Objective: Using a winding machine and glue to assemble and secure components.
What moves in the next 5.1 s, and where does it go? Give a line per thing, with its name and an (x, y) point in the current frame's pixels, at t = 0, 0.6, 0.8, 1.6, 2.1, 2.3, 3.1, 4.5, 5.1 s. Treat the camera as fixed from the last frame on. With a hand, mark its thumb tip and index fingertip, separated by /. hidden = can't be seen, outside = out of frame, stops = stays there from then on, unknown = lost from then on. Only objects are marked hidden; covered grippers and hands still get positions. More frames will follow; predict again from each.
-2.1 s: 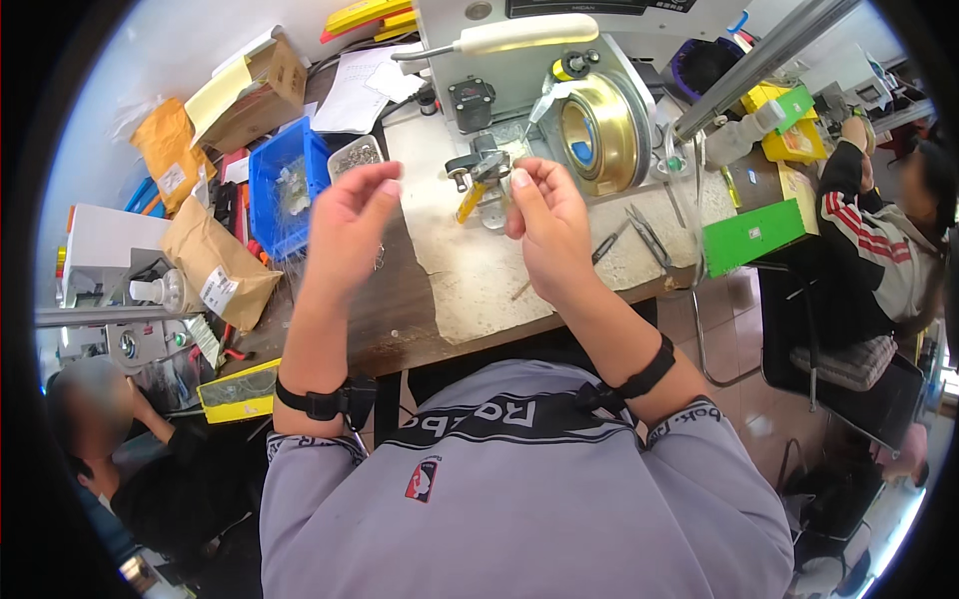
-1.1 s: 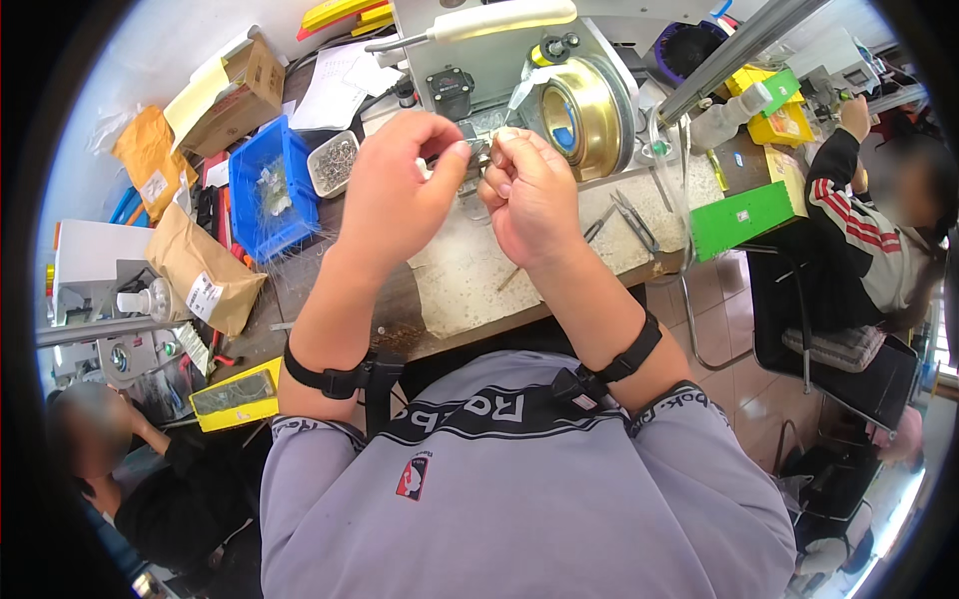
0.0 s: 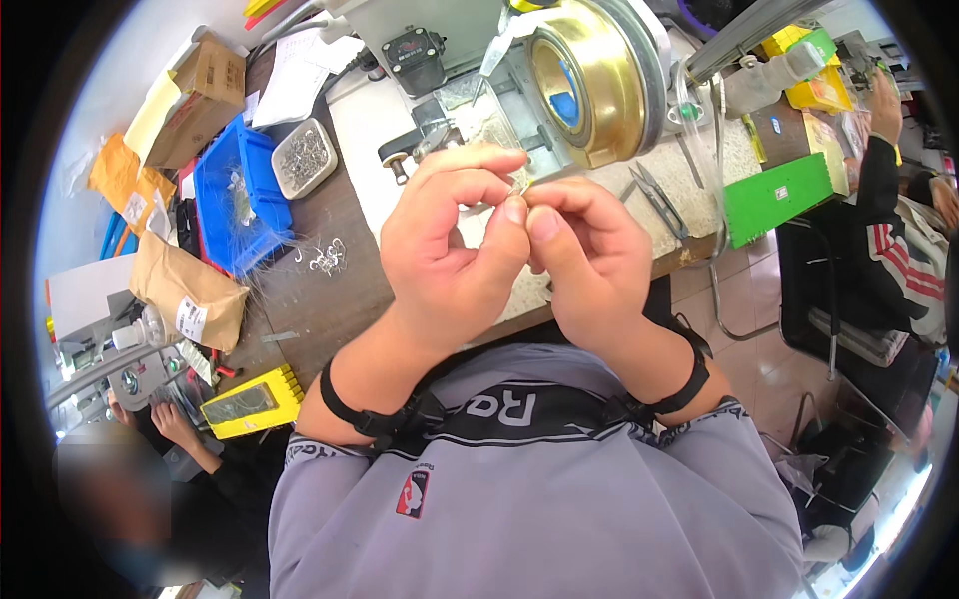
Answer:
small white glue bottle with teal nozzle: (803, 60) (803, 60) (803, 60) (803, 60) (790, 62) (872, 120) (662, 225) (672, 223) (877, 120)
fishing hook rig with thin line: (521, 187) (487, 163) (484, 158) (493, 199) (498, 197) (516, 188) (531, 186) (532, 183) (498, 186)
left hand: (515, 204)/(505, 191) (459, 169)/(473, 164) (454, 169)/(476, 152) (486, 204)/(485, 199) (490, 203)/(494, 204) (494, 204)/(499, 200) (504, 206)/(504, 199) (505, 207)/(509, 197) (493, 206)/(499, 197)
right hand: (534, 214)/(524, 196) (491, 228)/(501, 163) (490, 228)/(498, 162) (632, 203)/(643, 189) (774, 60)/(794, 66) (858, 98)/(857, 95) (694, 273)/(712, 209) (723, 275)/(717, 213) (873, 114)/(865, 112)

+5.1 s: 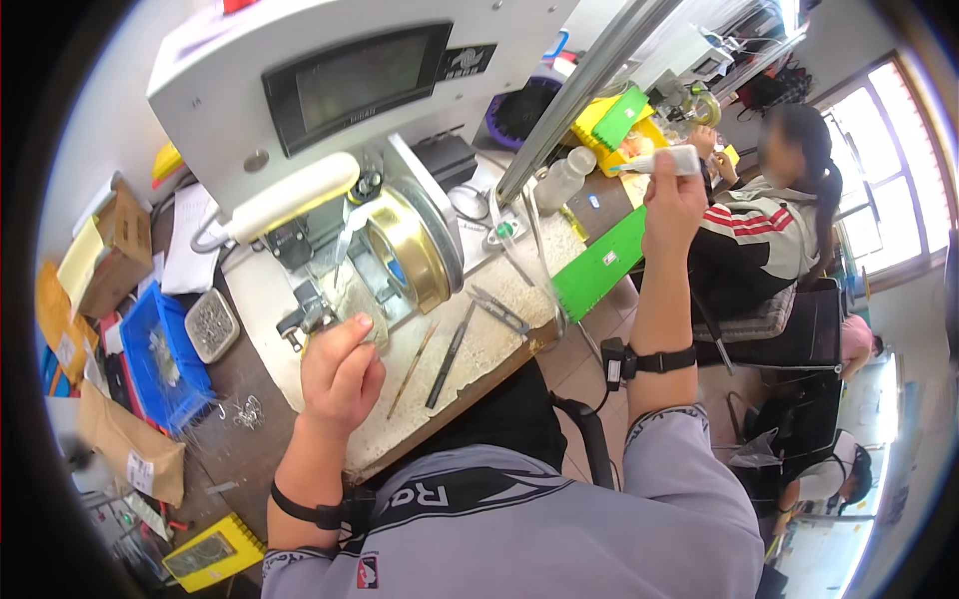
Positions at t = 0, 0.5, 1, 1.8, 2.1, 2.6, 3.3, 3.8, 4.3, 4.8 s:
small white glue bottle with teal nozzle: (671, 160) (605, 136) (595, 146) stops
right hand: (670, 155)/(664, 156) (586, 143)/(600, 148) (577, 158)/(598, 152) (587, 196)/(606, 182) (577, 206)/(591, 194) (578, 215)/(589, 207) (564, 224)/(574, 215) (561, 226)/(569, 218) (565, 234)/(572, 228) (548, 262)/(553, 259)

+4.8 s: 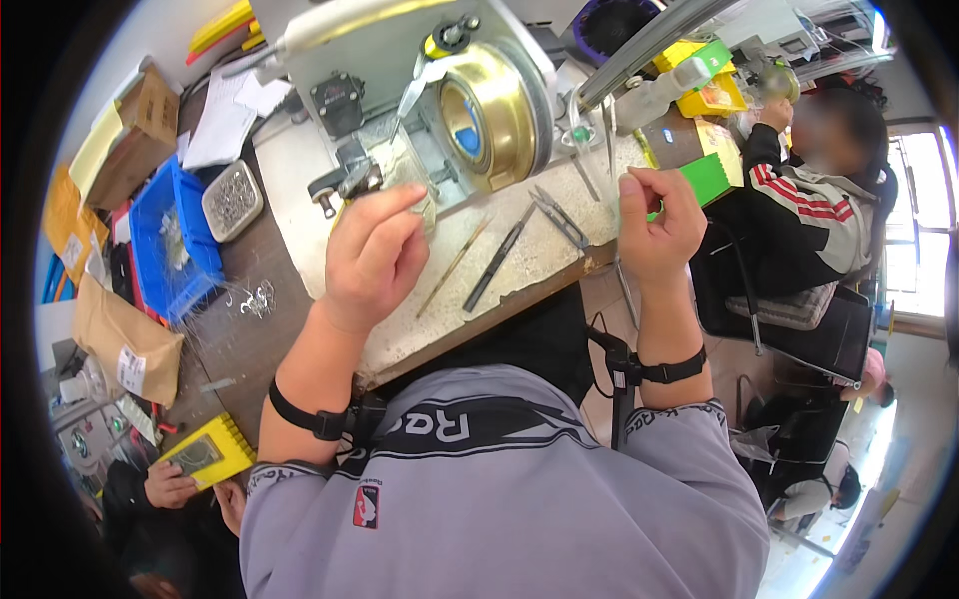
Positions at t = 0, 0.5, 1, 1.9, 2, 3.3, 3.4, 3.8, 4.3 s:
black utility knife: (498, 261) (488, 281) (485, 285) (534, 241) (534, 241) (504, 262) (509, 264) (518, 268) (523, 259)
fishing hook rig with thin line: (420, 205) (433, 207) (433, 207) (434, 214) stops
right hand: (628, 177)/(634, 174) (519, 276)/(505, 265) (515, 285)/(511, 276) (503, 286)/(543, 224) (502, 285)/(542, 224) (471, 276)/(484, 232) (473, 278)/(486, 234) (487, 287)/(505, 241) (520, 289)/(508, 261)

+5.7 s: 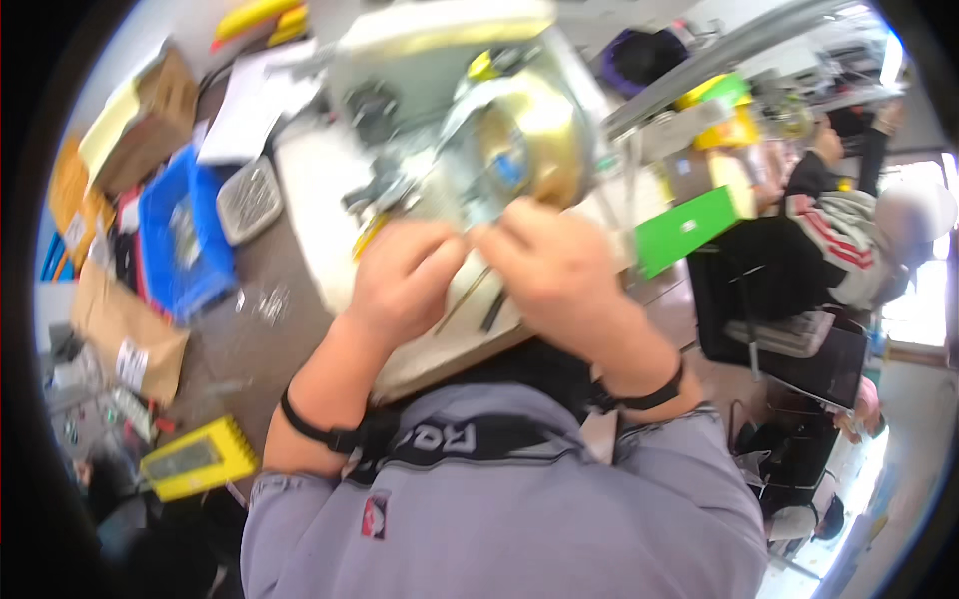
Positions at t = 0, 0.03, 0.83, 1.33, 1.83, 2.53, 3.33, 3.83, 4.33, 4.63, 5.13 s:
fishing hook rig with thin line: (468, 235) (467, 239) (465, 247) (390, 170) (392, 156) (442, 154) (574, 266) (594, 277) (589, 275) (586, 278) (582, 281)
left hand: (441, 273)/(455, 259) (441, 271)/(455, 257) (437, 250)/(452, 244) (393, 178)/(386, 173) (387, 162)/(379, 163) (427, 165)/(424, 153) (535, 270)/(526, 258) (570, 296)/(569, 272) (568, 289)/(570, 275) stops
right hand: (507, 266)/(488, 241) (504, 266)/(485, 242) (523, 247)/(526, 238) (632, 146)/(631, 146) (652, 123)/(650, 122) (600, 149)/(600, 147) (600, 279)/(605, 270) (612, 281)/(617, 275) (604, 285)/(606, 269) (600, 287)/(606, 267) (592, 286)/(601, 268)

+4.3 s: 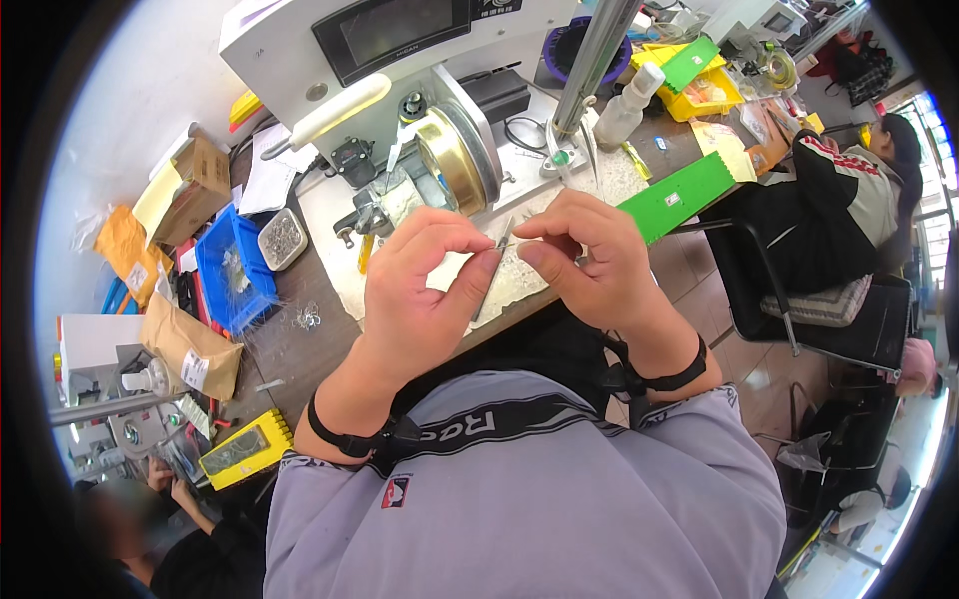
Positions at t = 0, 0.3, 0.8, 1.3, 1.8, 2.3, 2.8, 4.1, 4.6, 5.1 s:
fishing hook rig with thin line: (505, 244) (504, 247) (503, 250) (502, 247) (504, 245) (503, 253) (504, 257) (578, 110) outside hidden
left hand: (490, 259)/(484, 246) (492, 260)/(483, 248) (493, 260)/(484, 251) (489, 259)/(480, 249) (484, 252)/(495, 262) (487, 257)/(499, 268) (492, 263)/(507, 275) (421, 251)/(420, 252) (369, 315)/(360, 313) (357, 321)/(347, 321)
right hand: (523, 251)/(522, 236) (524, 254)/(519, 235) (522, 255)/(512, 236) (523, 251)/(521, 239) (520, 238)/(520, 230) (516, 244)/(519, 237) (510, 246)/(515, 241) (566, 114)/(557, 131) outside unknown

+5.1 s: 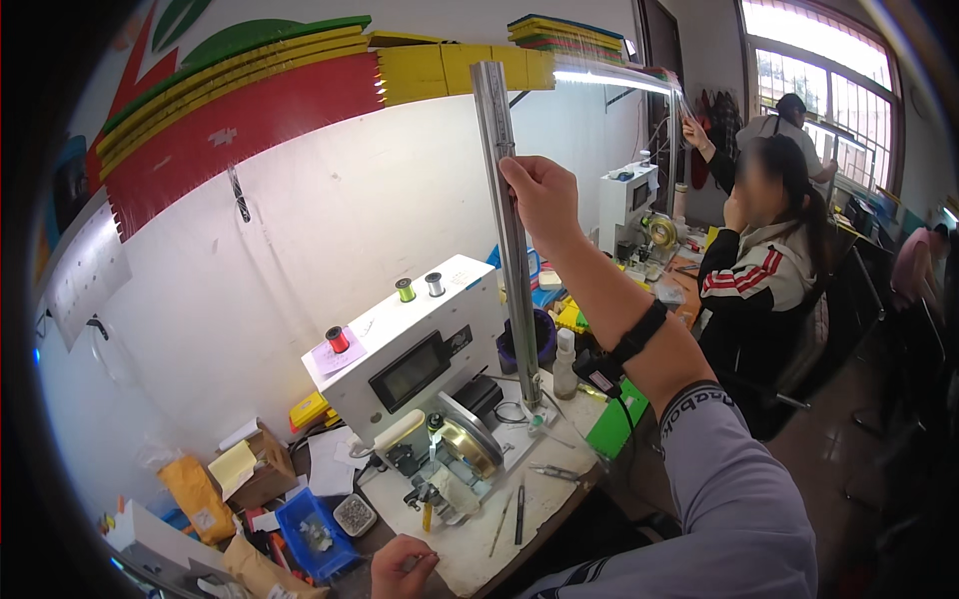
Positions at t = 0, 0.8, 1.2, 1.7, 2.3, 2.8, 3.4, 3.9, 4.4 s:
fishing hook rig with thin line: (502, 162) (470, 523) (476, 536) (481, 539) (492, 548) (493, 548) (482, 523) hidden hidden
left hand: (434, 555)/(427, 556) (457, 546)/(455, 533) (465, 547)/(459, 535) (466, 539)/(462, 530) (484, 551)/(479, 544) (490, 549)/(483, 542) (481, 539)/(459, 524) (476, 533)/(463, 518) (557, 517)/(554, 503)
right hand: (503, 163)/(500, 170) (484, 523)/(482, 518) (491, 537)/(488, 533) (510, 529)/(492, 524) (509, 550)/(498, 538) (501, 538)/(500, 546) (489, 518)/(489, 520) (617, 345)/(608, 363) (778, 299)/(775, 299)

